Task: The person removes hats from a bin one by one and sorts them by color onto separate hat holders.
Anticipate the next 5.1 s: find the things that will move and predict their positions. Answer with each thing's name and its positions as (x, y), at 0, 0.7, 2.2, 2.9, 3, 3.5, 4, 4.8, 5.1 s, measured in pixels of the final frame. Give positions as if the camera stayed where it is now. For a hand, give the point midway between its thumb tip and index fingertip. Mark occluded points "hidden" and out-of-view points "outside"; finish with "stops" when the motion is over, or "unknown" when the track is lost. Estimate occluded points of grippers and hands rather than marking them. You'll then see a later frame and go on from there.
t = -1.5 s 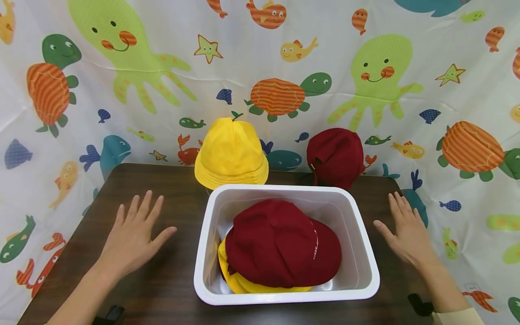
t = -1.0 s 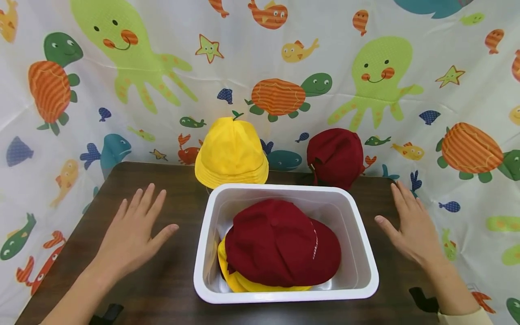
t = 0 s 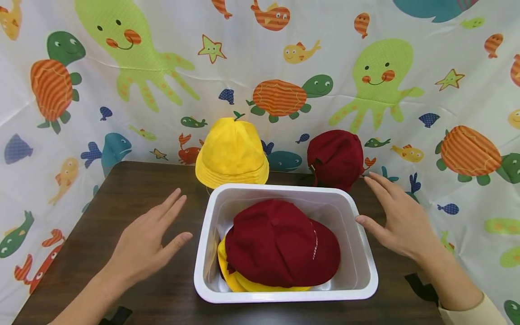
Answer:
left hand: (177, 214) (188, 220) (193, 228) (190, 215) (189, 214) (188, 216) (190, 221) (192, 226) (192, 227)
right hand: (341, 196) (314, 199) (264, 219) (256, 214) (255, 213) (256, 214) (259, 216) (268, 215) (273, 212)

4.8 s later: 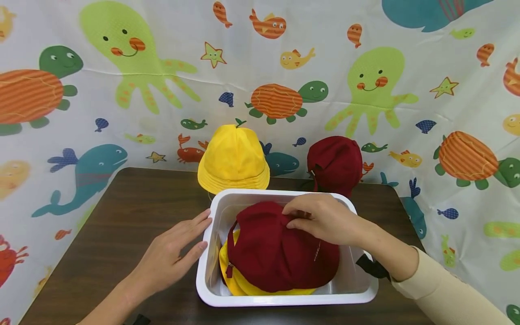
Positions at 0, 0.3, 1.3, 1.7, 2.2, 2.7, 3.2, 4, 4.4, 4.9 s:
dark red baseball cap: (283, 247) (285, 247) (292, 222) (303, 206) (319, 179) (341, 158) (347, 153) (347, 150) (343, 154) (342, 167)
right hand: (270, 222) (275, 219) (300, 195) (314, 179) (336, 148) (357, 123) (357, 116) (349, 119) (343, 125) (341, 138)

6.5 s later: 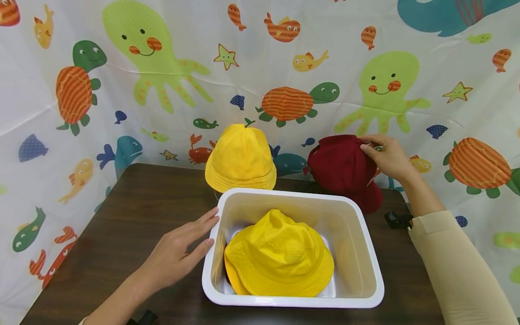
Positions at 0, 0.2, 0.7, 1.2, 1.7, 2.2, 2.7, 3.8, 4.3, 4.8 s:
right hand: (341, 144) (343, 142) (344, 140) (340, 143) (334, 149) (319, 165) (301, 187) (277, 207) (274, 221) (272, 225)

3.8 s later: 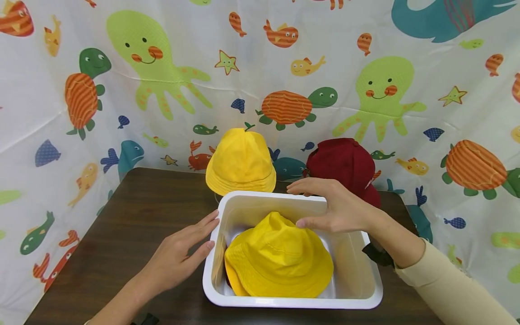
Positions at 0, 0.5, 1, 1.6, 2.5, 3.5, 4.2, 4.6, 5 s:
plain yellow bucket hat: (279, 256) (279, 256) (279, 256) (279, 256) (286, 267) (292, 261) (294, 251) (297, 244) (299, 237)
left hand: (202, 229) (202, 230) (201, 228) (202, 228) (205, 243) (204, 242) stops
right hand: (275, 206) (273, 220) (271, 224) (272, 230) (283, 243) (293, 226) (297, 213) (302, 205) (305, 195)

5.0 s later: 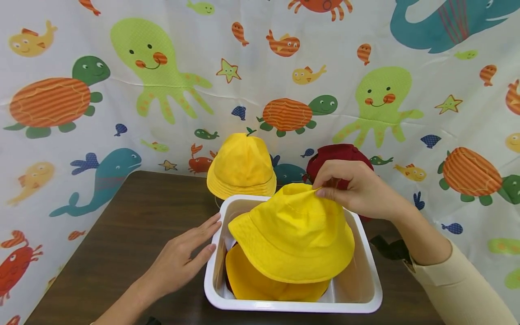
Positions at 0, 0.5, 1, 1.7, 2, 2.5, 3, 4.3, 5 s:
plain yellow bucket hat: (294, 234) (292, 225) (291, 211) (286, 175) (285, 166) (277, 143) (272, 131) (254, 144) (244, 156)
right hand: (300, 193) (297, 179) (294, 162) (292, 129) (290, 119) (287, 97) (280, 86) (252, 107) (239, 121)

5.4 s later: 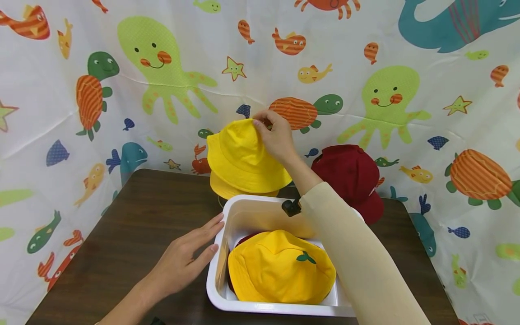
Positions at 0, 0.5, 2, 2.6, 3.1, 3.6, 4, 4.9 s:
right hand: (239, 122) (236, 127) (265, 129) (283, 141) (291, 162) (292, 195) (285, 216) (278, 247)

